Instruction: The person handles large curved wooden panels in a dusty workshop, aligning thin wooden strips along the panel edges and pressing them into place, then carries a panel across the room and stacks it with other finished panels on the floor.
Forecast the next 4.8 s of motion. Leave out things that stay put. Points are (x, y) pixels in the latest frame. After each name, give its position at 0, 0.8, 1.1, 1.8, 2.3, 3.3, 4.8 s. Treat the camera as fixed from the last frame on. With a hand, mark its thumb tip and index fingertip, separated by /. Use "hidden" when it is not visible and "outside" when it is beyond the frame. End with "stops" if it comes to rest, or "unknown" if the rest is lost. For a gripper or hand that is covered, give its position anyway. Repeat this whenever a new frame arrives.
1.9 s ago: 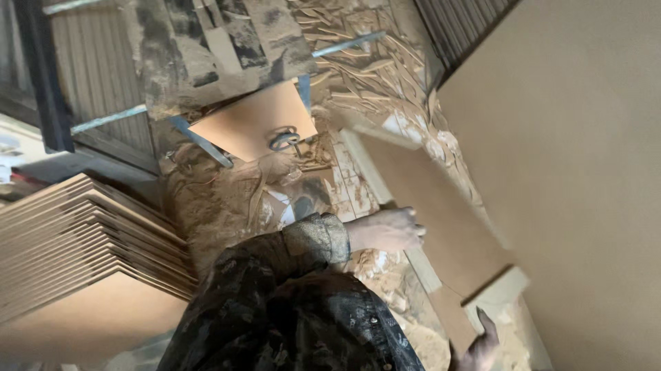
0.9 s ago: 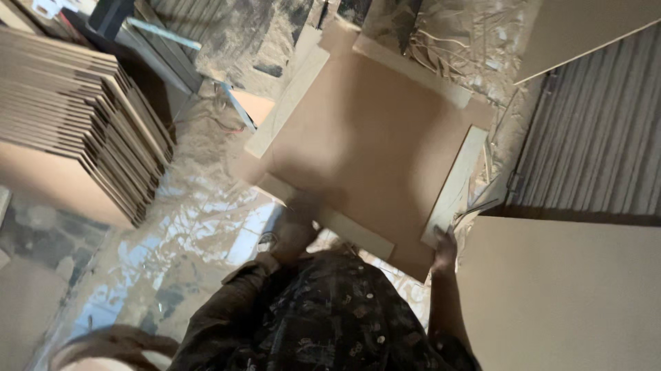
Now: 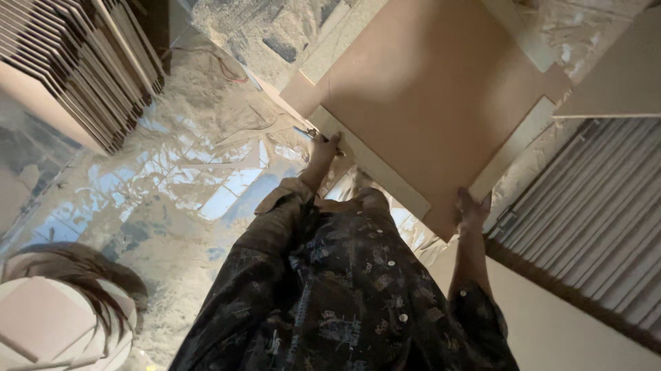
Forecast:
square brown wooden panel with pale edge strips: (426, 93) (430, 95) (429, 92) (434, 80) (482, 34) (444, 92) (438, 86)
left hand: (344, 125)/(341, 132) (339, 139)/(338, 146) (341, 130)/(339, 136) (345, 112)/(340, 119) (385, 45)/(375, 64) (340, 116)/(336, 123) (338, 79)/(334, 91)
right hand: (462, 187)/(482, 175) (466, 201)/(486, 191) (464, 198)/(487, 195) (462, 192)/(479, 185) (494, 148)/(506, 141) (458, 205)/(479, 199) (435, 199)/(454, 198)

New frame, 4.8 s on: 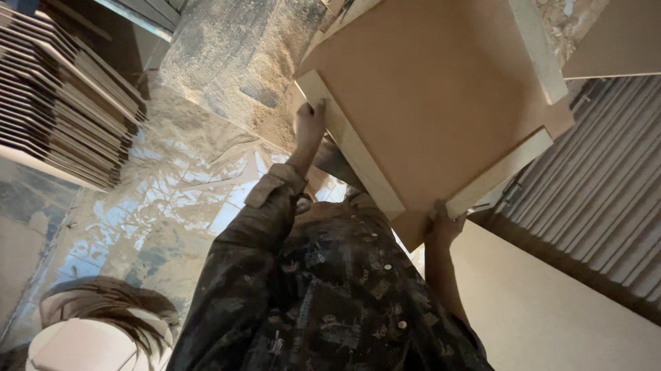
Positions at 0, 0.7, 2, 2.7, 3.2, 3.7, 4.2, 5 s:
square brown wooden panel with pale edge strips: (432, 91) (443, 64) (432, 90) (433, 91) (449, 66) (437, 91) (441, 91) (444, 93)
left hand: (326, 100)/(323, 109) (355, 78)/(343, 83) (336, 84)/(333, 91) (337, 105)/(334, 105) (354, 61)/(345, 72) (334, 96)/(329, 105) (329, 122)/(324, 128) (324, 104)/(323, 110)
right hand: (439, 203)/(458, 199) (437, 175)/(454, 173) (440, 198)/(441, 189) (424, 196)/(423, 189) (420, 175)/(424, 170) (446, 202)/(446, 193) (450, 198)/(441, 190) (436, 203)/(428, 195)

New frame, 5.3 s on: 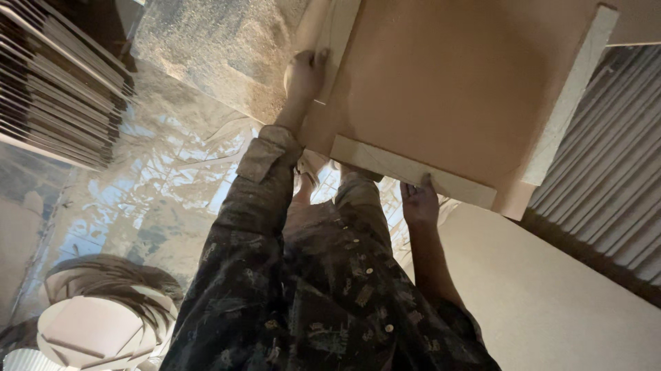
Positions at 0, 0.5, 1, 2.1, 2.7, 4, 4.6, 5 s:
square brown wooden panel with pale edge strips: (459, 60) (451, 66) (445, 68) (444, 68) (502, 1) (458, 74) (446, 76) (438, 70)
left hand: (326, 48)/(321, 61) (310, 26)/(305, 39) (296, 20)/(291, 17) (316, 121)/(314, 134) (356, 17)/(354, 41) (322, 97)/(317, 112) (317, 85)/(316, 102) (315, 66)/(314, 85)
right hand: (430, 176)/(423, 169) (413, 179)/(405, 172) (423, 195)/(418, 186) (401, 193)/(391, 185) (436, 121)/(429, 112) (485, 191)/(483, 180) (470, 196)/(469, 185) (458, 193)/(454, 181)

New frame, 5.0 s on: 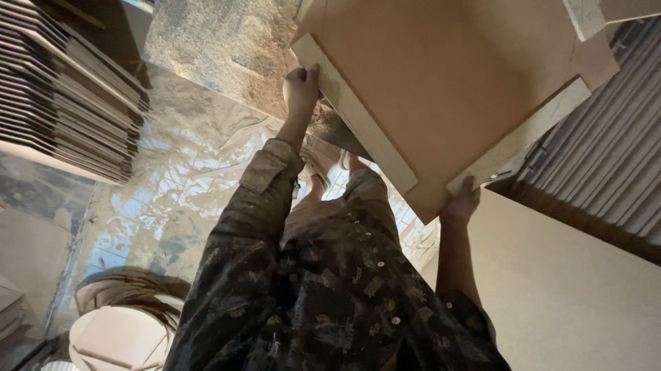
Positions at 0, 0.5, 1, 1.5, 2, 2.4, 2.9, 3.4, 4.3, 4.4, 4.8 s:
square brown wooden panel with pale edge strips: (442, 54) (438, 54) (462, 17) (445, 61) (441, 60) (442, 46) (444, 43) (463, 17) (444, 44) (450, 45) (462, 39)
left hand: (318, 61)/(319, 80) (338, 86)/(333, 94) (350, 17)/(343, 30) (331, 85)/(328, 100) (332, 66)/(332, 78) (329, 54)/(328, 68) (337, 66)/(334, 70) (348, 28)/(341, 43) (323, 84)/(318, 90) (323, 75)/(318, 85) (327, 43)/(327, 53)
right hand: (473, 178)/(468, 168) (457, 180)/(456, 172) (456, 148)/(455, 140) (451, 183)/(449, 179) (476, 166)/(471, 159) (450, 164)/(451, 156) (442, 160)/(442, 154) (448, 143)/(444, 140) (459, 162)/(448, 157) (455, 163)/(444, 158) (456, 156)/(446, 150)

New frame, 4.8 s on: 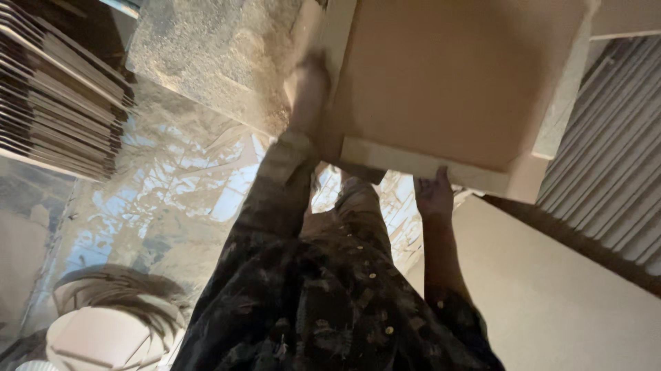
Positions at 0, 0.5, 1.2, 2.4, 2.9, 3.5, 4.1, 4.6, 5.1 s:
square brown wooden panel with pale edge strips: (456, 56) (446, 68) (437, 67) (436, 64) (473, 18) (460, 23) (443, 62) stops
left hand: (321, 54)/(321, 62) (307, 47)/(302, 60) (296, 37)/(290, 47) (319, 100)/(313, 119) (347, 18)/(341, 49) (346, 25)/(340, 49) (325, 91)/(320, 103) (323, 94)/(320, 111) (320, 81)/(317, 102)
right hand: (446, 169)/(436, 162) (418, 181)/(408, 175) (401, 181)/(389, 172) (389, 165)/(382, 157) (411, 108)/(400, 102) (491, 179)/(474, 157) (502, 174)/(491, 166) (493, 183)/(486, 179) (485, 185)/(480, 177)

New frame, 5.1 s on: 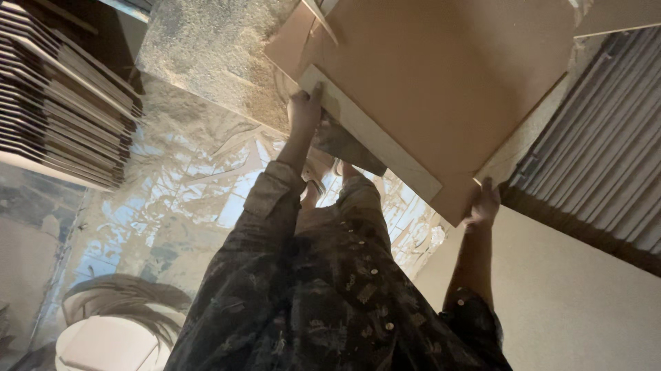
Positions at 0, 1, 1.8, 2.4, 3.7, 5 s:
square brown wooden panel with pale edge strips: (440, 56) (433, 60) (429, 67) (451, 34) (432, 70) (440, 52)
left hand: (322, 80)/(319, 101) (317, 79)/(317, 103) (333, 109)/(328, 112) (348, 36)/(341, 43) (327, 84)/(323, 96) (331, 70)/(324, 83)
right hand: (490, 178)/(485, 171) (479, 187)/(473, 179) (455, 197)/(448, 187) (451, 166)/(447, 156) (466, 180)/(459, 173) (428, 177)/(418, 182)

